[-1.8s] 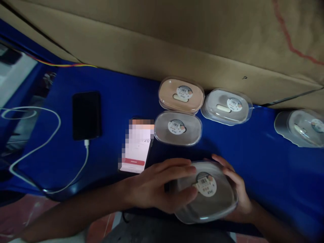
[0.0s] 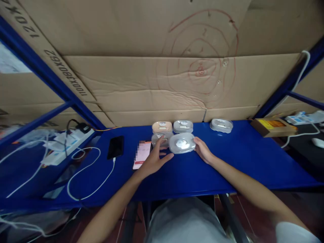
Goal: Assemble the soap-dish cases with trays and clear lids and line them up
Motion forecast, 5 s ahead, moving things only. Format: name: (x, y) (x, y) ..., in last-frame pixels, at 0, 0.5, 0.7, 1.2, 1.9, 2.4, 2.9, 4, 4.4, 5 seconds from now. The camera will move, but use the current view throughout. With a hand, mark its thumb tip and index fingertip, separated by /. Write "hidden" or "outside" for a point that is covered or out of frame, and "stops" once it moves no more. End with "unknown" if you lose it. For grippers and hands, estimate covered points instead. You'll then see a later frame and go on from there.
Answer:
clear lid with sticker: (183, 142) (180, 148) (180, 149) (180, 150) (188, 137) (184, 138) stops
grey slotted soap tray: (183, 144) (180, 150) (180, 150) (180, 153) (189, 139) (185, 139) stops
cream soap-dish base: (183, 145) (180, 151) (180, 151) (180, 154) (189, 140) (185, 140) stops
clear lid with sticker: (222, 124) (222, 124) (222, 124) (222, 124) (222, 124) (220, 125) (217, 135) (207, 129) (200, 128) (195, 125)
grey slotted soap tray: (221, 126) (221, 126) (221, 126) (221, 126) (221, 126) (220, 127) (217, 137) (187, 164) (185, 162) (183, 162)
cream soap-dish base: (221, 127) (221, 127) (221, 127) (221, 127) (221, 127) (220, 128) (217, 138) (186, 163) (185, 162) (183, 162)
left hand: (172, 154)/(164, 138) (176, 151)/(172, 142) (177, 153)/(173, 143) (175, 148)/(177, 150) (170, 147)/(172, 150) (171, 152)/(173, 153) (174, 156)/(176, 158) (182, 177)/(181, 151) (179, 174)/(179, 149) (178, 171)/(178, 147)
right hand: (193, 140)/(192, 142) (188, 153)/(187, 139) (187, 157)/(186, 140) (190, 156)/(187, 141) (194, 147)/(195, 131) (209, 131)/(212, 122) (214, 142)/(216, 127) (204, 137)/(205, 124) (200, 133)/(201, 123) (185, 173)/(179, 158)

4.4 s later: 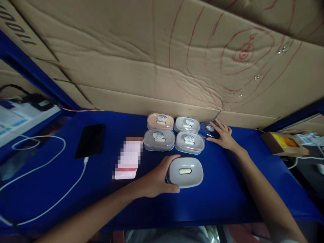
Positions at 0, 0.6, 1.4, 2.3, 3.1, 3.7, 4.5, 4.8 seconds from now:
clear lid with sticker: (209, 130) (209, 129) (209, 129) (209, 129) (209, 129) (213, 142) (187, 170) (186, 169)
grey slotted soap tray: (185, 172) (183, 170) (215, 146) (219, 140) (183, 167) stops
left hand: (178, 193)/(181, 156) (179, 189)/(180, 153) (174, 188)/(182, 160) (174, 158)/(180, 160) (178, 168)/(181, 158) (174, 156)/(181, 159) stops
right hand: (207, 137)/(209, 124) (186, 190)/(181, 168) (218, 157)/(217, 148) (219, 148)/(219, 141) (191, 185)/(185, 174) (207, 147)/(213, 133) (188, 195)/(187, 160) (186, 196)/(186, 161)

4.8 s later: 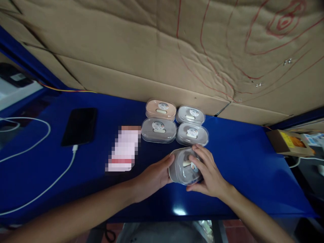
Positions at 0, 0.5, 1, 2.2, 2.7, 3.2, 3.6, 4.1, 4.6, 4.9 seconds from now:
clear lid with sticker: (189, 167) (224, 150) (216, 124) (220, 122) stops
grey slotted soap tray: (184, 167) (215, 149) (215, 126) (219, 125) stops
cream soap-dish base: (184, 167) (210, 149) (213, 127) (218, 126) stops
clear lid with sticker: (159, 128) (159, 128) (162, 129) (178, 160) (185, 151) (164, 134) stops
grey slotted soap tray: (159, 131) (159, 131) (162, 131) (177, 163) (165, 166) (159, 183) (162, 180) (165, 182) (165, 160) (164, 159)
cream soap-dish base: (159, 132) (159, 132) (162, 132) (177, 164) (164, 165) (159, 182) (163, 178) (164, 182) (150, 216) (147, 223)
left hand: (176, 154)/(188, 152) (182, 167)/(188, 151) (159, 139)/(160, 125) (167, 179)/(178, 144) (150, 179)/(163, 143) (147, 199)/(143, 164) (154, 195)/(150, 163) (158, 200)/(149, 164) (142, 236)/(139, 196) outside/(123, 191)
right hand: (185, 192)/(189, 157) (203, 169)/(222, 148) (212, 132)/(217, 119) (185, 181)/(180, 161) (191, 171)/(192, 150) (168, 149)/(165, 135) (173, 207)/(166, 180) (171, 206)/(166, 184) (165, 179)/(166, 167) (169, 176)/(165, 165)

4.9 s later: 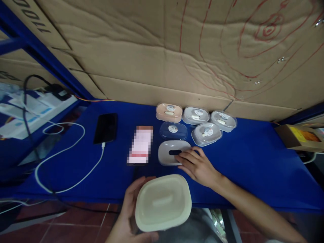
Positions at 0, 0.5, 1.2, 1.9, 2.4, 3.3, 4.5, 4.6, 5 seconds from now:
clear lid with sticker: (173, 131) (173, 131) (173, 131) (184, 156) (171, 178) (170, 179) (171, 138) (169, 134) (169, 131)
grey slotted soap tray: (174, 153) (168, 175) (171, 184) (173, 183) (170, 181) (169, 182) (170, 140) (169, 137) (169, 134)
cream soap-dish base: (163, 202) (165, 183) (172, 183) (174, 181) (170, 182) (169, 183) (170, 141) (169, 137) (169, 134)
left hand: (156, 231)/(142, 178) (164, 196)/(144, 164) (156, 183)/(160, 167) (153, 175)/(164, 167) (152, 171)/(164, 165) (152, 179)/(161, 165) (160, 175)/(175, 167) (162, 178)/(176, 169) (169, 177)/(180, 172)
right hand: (179, 167)/(175, 158) (179, 192)/(173, 181) (182, 164)/(175, 148) (183, 173)/(179, 152) (172, 204)/(163, 182) (174, 201)/(163, 185) (176, 153)/(173, 135) (174, 148)/(171, 130) (200, 148)/(199, 126)

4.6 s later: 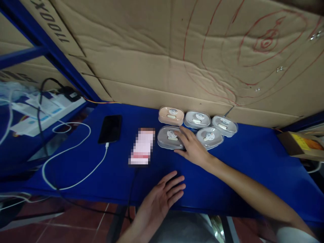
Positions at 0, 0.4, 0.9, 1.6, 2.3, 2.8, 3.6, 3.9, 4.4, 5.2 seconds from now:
clear lid with sticker: (210, 137) (206, 137) (199, 168) (204, 140) (200, 138) stops
grey slotted soap tray: (210, 139) (205, 139) (198, 170) (187, 177) (184, 175) (195, 158) (195, 157) (195, 157) (193, 156) (184, 172)
cream soap-dish base: (210, 140) (205, 141) (199, 171) (186, 177) (182, 174) (174, 187) (173, 183) (171, 187) (164, 187) (184, 171)
left hand: (163, 179)/(176, 172) (169, 179)/(180, 174) (165, 179)/(171, 175) (168, 165)/(182, 165) (166, 166)/(179, 163) (157, 174)/(162, 169) (159, 184)/(156, 169) (147, 179)/(155, 168) (146, 183)/(154, 170) (169, 167)/(171, 157)
right hand: (175, 151)/(173, 133) (201, 152)/(200, 129) (204, 183)/(195, 158) (202, 154)/(203, 133) (191, 201)/(182, 174) (200, 175)/(195, 162) (184, 203)/(182, 196) (189, 203)/(184, 197) (192, 170)/(187, 160) (197, 174)/(191, 156)

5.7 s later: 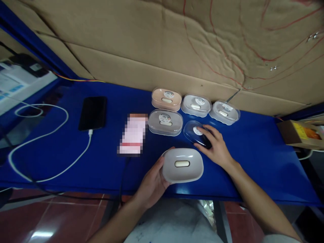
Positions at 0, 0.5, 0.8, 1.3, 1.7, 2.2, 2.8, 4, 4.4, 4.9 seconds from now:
clear lid with sticker: (197, 134) (181, 161) (180, 164) (182, 167) (183, 170) (181, 164) (180, 165) (203, 124) (203, 124) (204, 127)
grey slotted soap tray: (182, 165) (179, 164) (178, 165) (181, 166) (180, 165) (180, 160) (180, 166) (201, 126) (202, 126) (203, 130)
cream soap-dish base: (182, 164) (178, 164) (178, 166) (181, 165) (180, 164) (180, 160) (181, 166) (200, 127) (201, 127) (202, 131)
clear lid with sticker: (166, 121) (166, 121) (166, 121) (166, 121) (166, 121) (166, 121) (166, 121) (167, 120) (168, 128) (175, 146)
grey slotted soap tray: (166, 124) (166, 124) (166, 124) (166, 124) (166, 124) (166, 124) (166, 124) (167, 124) (167, 131) (174, 149)
cream soap-dish base: (166, 124) (166, 124) (166, 124) (166, 124) (166, 124) (166, 124) (166, 124) (166, 125) (167, 131) (174, 150)
left hand: (164, 155)/(173, 150) (161, 153)/(173, 149) (163, 157)/(171, 148) (170, 172)/(170, 151) (174, 186)/(167, 156) (173, 170)/(166, 152) (155, 152)/(162, 146) (166, 136)/(173, 116) (163, 142)/(169, 128) (167, 163)/(180, 132)
right hand: (196, 145)/(198, 129) (188, 178)/(181, 159) (187, 180)/(180, 163) (187, 192)/(184, 159) (193, 181)/(187, 142) (190, 178)/(192, 139) (187, 195)/(189, 166) (202, 138)/(207, 124) (213, 137)/(207, 127) (181, 170)/(177, 150)

